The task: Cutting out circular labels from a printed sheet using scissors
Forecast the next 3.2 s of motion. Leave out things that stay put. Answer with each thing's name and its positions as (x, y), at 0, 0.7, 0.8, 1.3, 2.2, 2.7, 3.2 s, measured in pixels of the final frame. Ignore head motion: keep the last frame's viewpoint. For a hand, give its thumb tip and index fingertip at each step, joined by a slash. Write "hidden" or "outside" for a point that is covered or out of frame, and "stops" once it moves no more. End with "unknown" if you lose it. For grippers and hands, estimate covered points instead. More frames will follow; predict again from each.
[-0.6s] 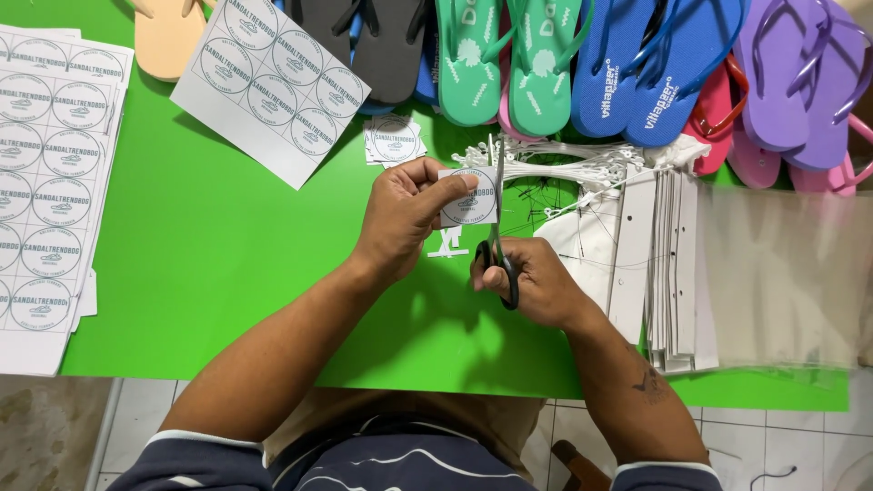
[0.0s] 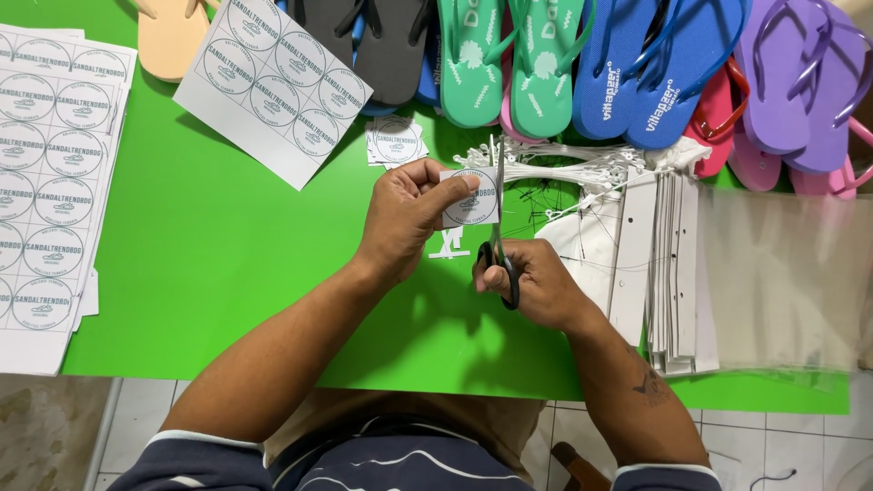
black-handled scissors: (498, 232) (499, 225) (517, 216) (591, 188) (572, 196) (556, 200) (554, 201)
small square label with round logo: (469, 196) (468, 195) (467, 189) (452, 155) (404, 119) (405, 136) (402, 139)
left hand: (478, 182)/(462, 188) (477, 178)/(462, 184) (475, 173)/(463, 179) (462, 176)/(440, 133) (400, 118)/(390, 130) (407, 126)/(387, 154) (395, 122)/(365, 134)
right hand: (481, 269)/(479, 290) (480, 256)/(482, 287) (493, 240)/(489, 277) (574, 210)/(526, 238) (548, 223)/(512, 249) (526, 234)/(502, 254) (524, 235)/(500, 257)

